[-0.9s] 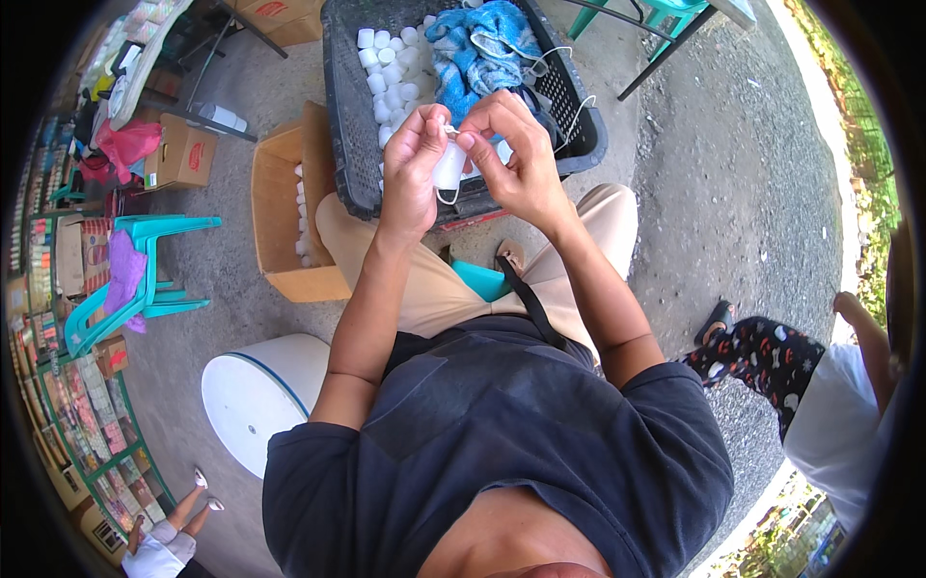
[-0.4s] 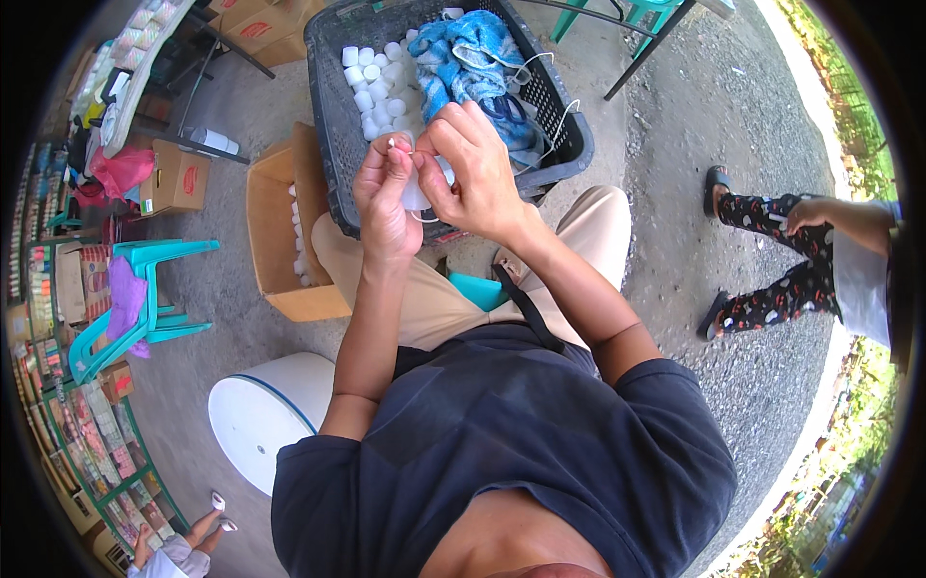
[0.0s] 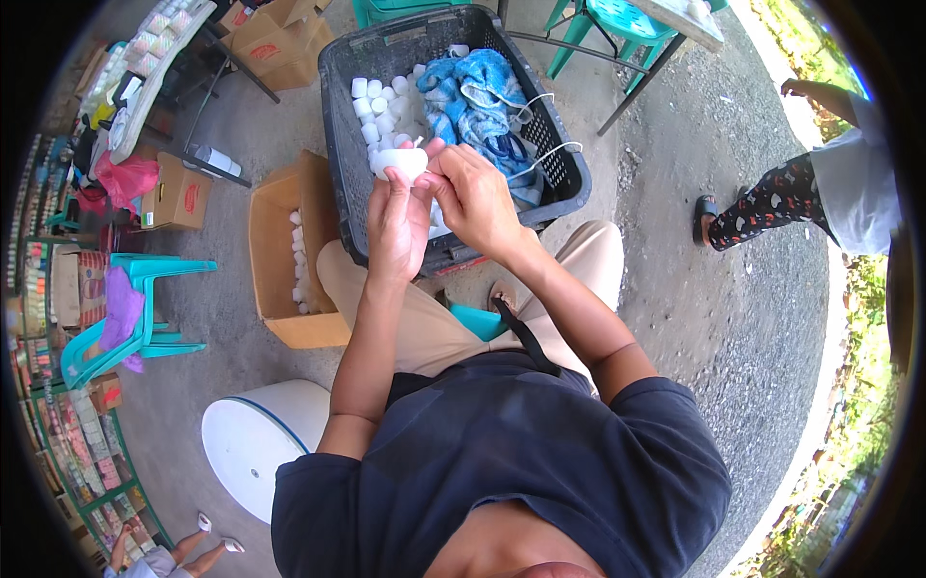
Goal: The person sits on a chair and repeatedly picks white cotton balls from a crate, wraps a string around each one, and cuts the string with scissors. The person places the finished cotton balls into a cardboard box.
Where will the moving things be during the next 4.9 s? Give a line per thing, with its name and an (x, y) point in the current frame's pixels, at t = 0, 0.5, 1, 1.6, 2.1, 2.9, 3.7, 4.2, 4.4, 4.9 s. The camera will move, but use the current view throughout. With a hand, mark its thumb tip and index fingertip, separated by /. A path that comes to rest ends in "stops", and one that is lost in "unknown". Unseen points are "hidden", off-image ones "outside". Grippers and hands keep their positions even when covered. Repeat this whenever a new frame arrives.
white cylindrical ball: (401, 163) (406, 162) (433, 170) (426, 189) (427, 197) (353, 188) (310, 185) hidden hidden hidden
blue-handled scissors: (505, 156) (503, 146) (489, 95) (513, 136) (522, 152) (496, 138) (414, 215) (486, 173) stops
white string: (420, 143) (436, 209) (472, 203) (462, 200) (459, 202) (423, 207) (375, 224) (452, 198) (452, 198) hidden
left hand: (384, 169)/(402, 137) (388, 166)/(409, 137) (433, 182)/(434, 156) (423, 198)/(421, 165) (423, 209)/(432, 181) (348, 198)/(373, 166) (292, 202)/(303, 170) (288, 267)/(283, 268) (285, 184)/(280, 181) (419, 142)/(412, 135)
right hand: (422, 188)/(434, 180) (498, 143)/(514, 127) (502, 135)/(492, 59) (491, 162)/(498, 88) (506, 179)/(495, 114) (469, 169)/(465, 115) (402, 204)/(394, 211) (486, 94)/(486, 81) (497, 85)/(495, 74) (508, 38)/(501, 43)

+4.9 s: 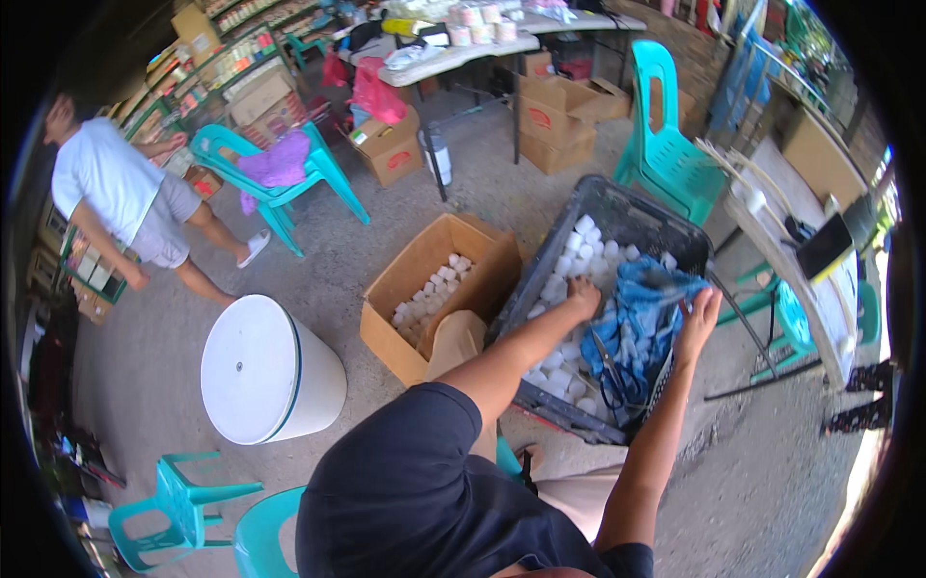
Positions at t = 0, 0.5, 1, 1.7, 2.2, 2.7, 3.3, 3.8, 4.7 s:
blue patterned towel: (641, 318) (660, 306) (632, 317) (638, 323) (637, 323) (642, 324) (640, 315) (637, 324) (631, 314)
white cylindrical ball: hidden hidden hidden (636, 292) (645, 292) (639, 291) (637, 276) (642, 288) (607, 248)
left hand: (585, 304)/(585, 293) (597, 277)/(587, 260) (637, 305)/(634, 279) (646, 294)/(641, 293) (653, 303)/(652, 277) (650, 301)/(650, 282) (629, 275)/(632, 269) (633, 276)/(645, 280) (597, 234)/(610, 236)
right hand: (705, 287)/(698, 286) (706, 297)/(692, 279) (641, 301)/(644, 285) (656, 292)/(648, 278) (659, 292)/(656, 277) (669, 287)/(656, 277) (656, 286)/(656, 272) (651, 290)/(652, 275) (672, 307)/(686, 290)

